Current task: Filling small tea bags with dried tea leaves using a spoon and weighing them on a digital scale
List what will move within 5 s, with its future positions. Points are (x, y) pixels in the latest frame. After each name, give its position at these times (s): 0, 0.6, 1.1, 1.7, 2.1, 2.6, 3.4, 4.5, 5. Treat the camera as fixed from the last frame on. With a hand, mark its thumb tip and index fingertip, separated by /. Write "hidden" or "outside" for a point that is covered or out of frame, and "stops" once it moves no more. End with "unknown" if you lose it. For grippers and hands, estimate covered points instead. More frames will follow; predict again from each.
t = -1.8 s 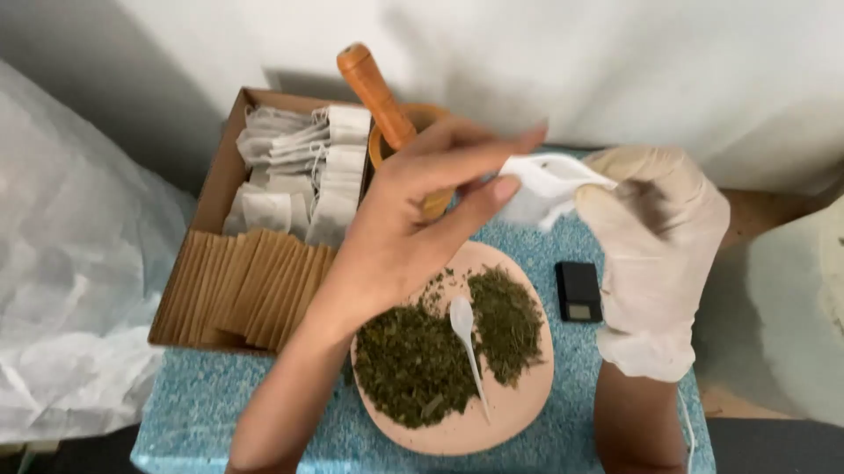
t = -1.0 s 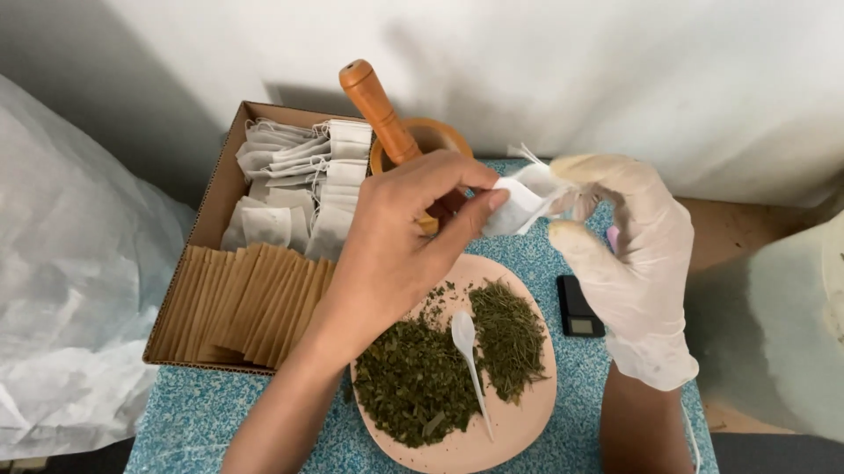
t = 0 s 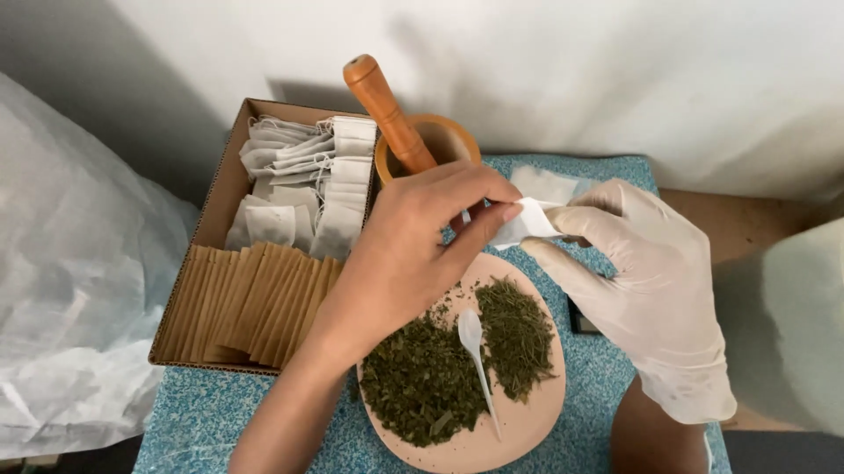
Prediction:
filled white tea bag: (525, 224) (525, 220) (518, 240) (499, 246) (474, 231) (465, 228) (528, 282) (601, 257) (620, 251)
left hand: (512, 211)/(518, 218) (511, 211)/(511, 216) (516, 230)/(519, 226) (493, 226)/(497, 222) (471, 212)/(473, 207) (459, 218)/(462, 212) (503, 256)/(510, 257) (609, 230)/(587, 245) (606, 221)/(594, 233)
right hand: (530, 234)/(549, 224) (536, 234)/(542, 215) (533, 238)/(525, 222) (536, 223)/(542, 211) (549, 220)/(551, 212) (569, 234)/(565, 207) (627, 354)/(610, 332) (587, 271)/(581, 250) (622, 245)/(613, 240)

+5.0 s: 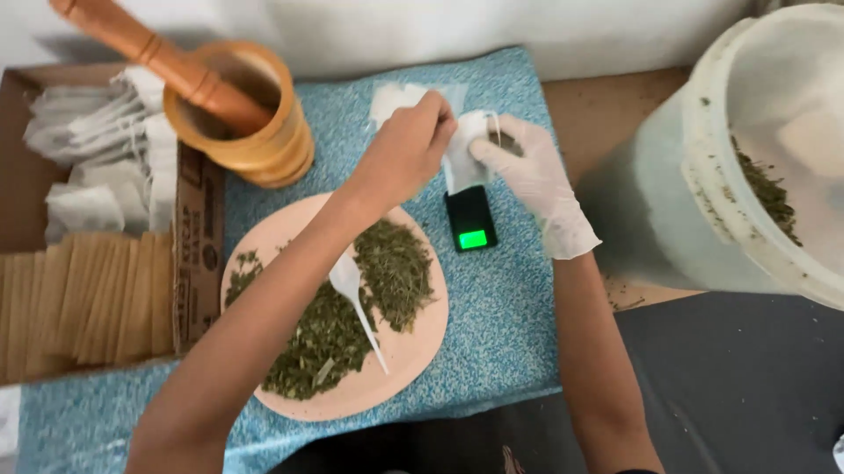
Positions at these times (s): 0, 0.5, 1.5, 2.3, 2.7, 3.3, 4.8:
filled white tea bag: (467, 151) (470, 189) (468, 202) stops
left hand: (453, 122)/(445, 138) (454, 165)/(456, 171) (447, 178)/(443, 175) (318, 177)/(304, 185) (326, 200)/(318, 202) (344, 218)/(334, 214) (450, 171)/(447, 180)
right hand: (475, 144)/(468, 141) (473, 171)/(476, 146) (476, 182)/(468, 160) (497, 127)/(495, 125) (495, 133)/(489, 136) (496, 138)/(485, 136) (479, 171)/(486, 165)

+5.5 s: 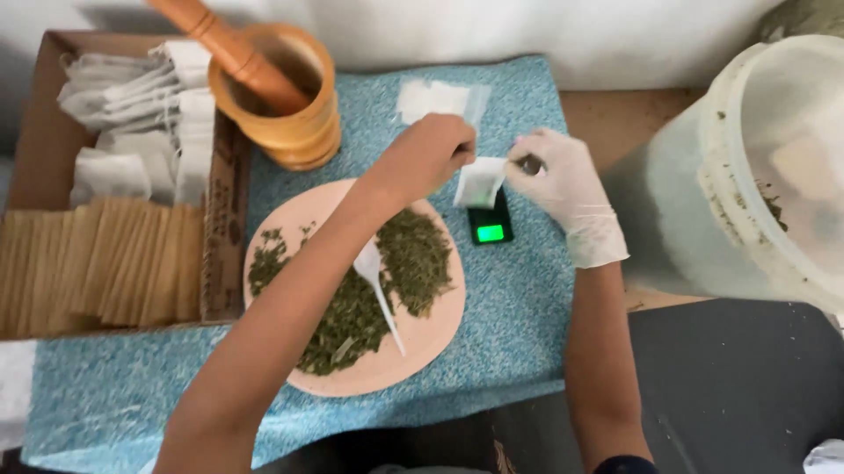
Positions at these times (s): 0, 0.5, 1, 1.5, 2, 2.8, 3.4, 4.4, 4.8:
filled white tea bag: (480, 183) (368, 165) (88, 157) (61, 171) (108, 166) (73, 178) stops
clear zip bag of empty tea bags: (442, 101) (442, 101) (442, 101) (442, 101) (442, 101) (442, 101) (442, 101) (413, 96) (398, 125)
left hand: (470, 158)/(458, 167) (322, 132)/(313, 162) (28, 114)/outside outside (76, 144)/(64, 143) outside outside (80, 205)/(63, 114) (169, 199)/(174, 141)
right hand: (502, 169)/(507, 164) (428, 145)/(419, 146) (162, 108)/(150, 109) (116, 138)/(116, 139) (106, 178)/(115, 154) (48, 161)/outside (567, 15)/outside (460, 82)/(453, 81) (426, 95)/(423, 94)

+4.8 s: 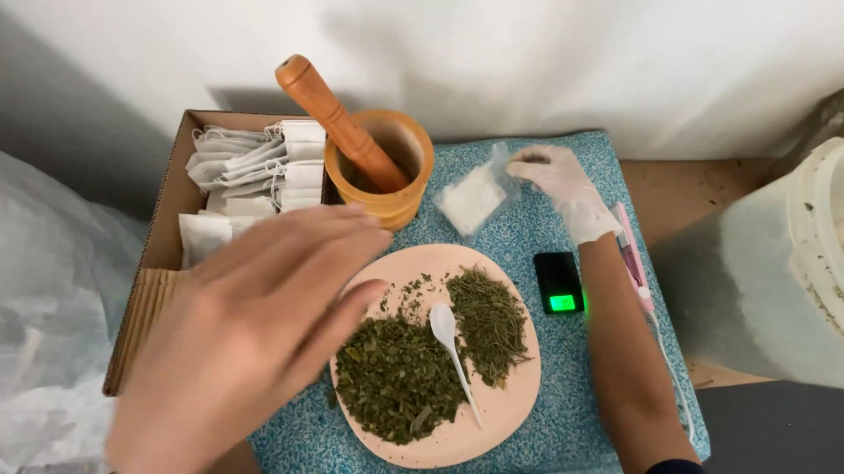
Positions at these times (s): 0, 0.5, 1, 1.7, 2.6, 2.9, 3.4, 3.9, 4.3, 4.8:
clear zip bag of empty tea bags: (477, 194) (483, 203) (495, 220) (476, 227) (495, 206) (498, 210) (499, 214) (495, 213) (487, 217) (463, 180)
empty white drawstring tea bag: hidden hidden hidden hidden hidden hidden hidden (501, 224) (561, 218) (569, 240)
left hand: (372, 294)/(384, 244) (483, 262)/(434, 147) (462, 262)/(464, 192) (446, 244)/(455, 173) (436, 238)/(453, 159) (411, 214)/(470, 168) (446, 255)/(456, 165) (436, 242)/(468, 162) (442, 256)/(462, 163) (438, 256)/(413, 128)
right hand: (509, 169)/(505, 168) (521, 181)/(517, 169) (534, 183)/(502, 146) (498, 239)/(511, 175) (492, 222)/(510, 182) (496, 219)/(509, 181) (502, 219)/(526, 189) (516, 210)/(530, 202) (585, 200)/(593, 192) (579, 207)/(553, 207)

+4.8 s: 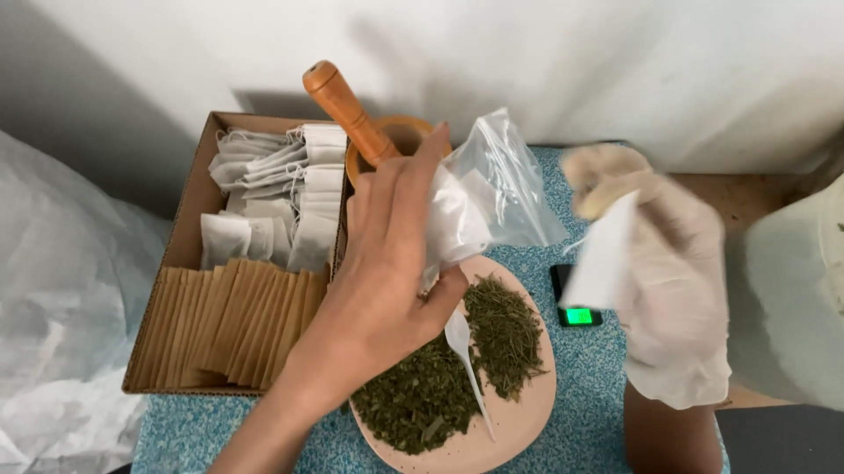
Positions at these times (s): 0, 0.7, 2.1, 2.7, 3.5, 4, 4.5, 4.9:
clear zip bag of empty tea bags: (491, 191) (533, 169) hidden hidden (511, 206) stops
empty white drawstring tea bag: (601, 257) (576, 185) (492, 184) (496, 201) (462, 209) (455, 200) (449, 201) (445, 250)
left hand: (461, 266)/(443, 138) (447, 239)/(325, 101) (490, 252)/(480, 247) (475, 233)/(468, 226) (446, 230)/(448, 215) (440, 238)/(450, 205) (436, 222)/(448, 196) (462, 334)/(461, 185)
right hand: (615, 224)/(585, 222) (564, 158)/(558, 144) (504, 209)/(517, 198) (481, 237)/(487, 223) (472, 243)/(502, 229) (486, 217)/(471, 228) (462, 234)/(456, 218) (481, 244)/(478, 246)

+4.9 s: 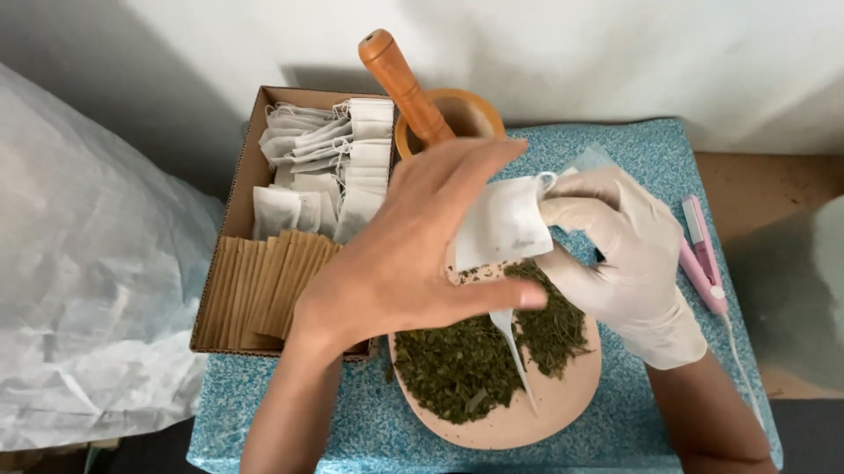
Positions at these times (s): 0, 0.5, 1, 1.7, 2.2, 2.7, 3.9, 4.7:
empty white drawstring tea bag: (502, 221) (507, 259) (533, 232) (536, 224) (529, 222) (553, 228) (528, 263) (539, 248)
left hand: (538, 298)/(530, 152) (510, 287)/(537, 155) (543, 309)/(565, 175) (499, 207)/(563, 164) (486, 210)/(529, 183) (513, 206)/(526, 223) (506, 257)/(505, 265) (519, 278)/(539, 223)
right hand: (540, 216)/(540, 217) (509, 251)/(521, 245) (552, 234)/(542, 229) (561, 309)/(515, 221) (539, 292)/(521, 211) (510, 247)/(520, 196) (507, 247)/(518, 158) (520, 231)/(538, 142)

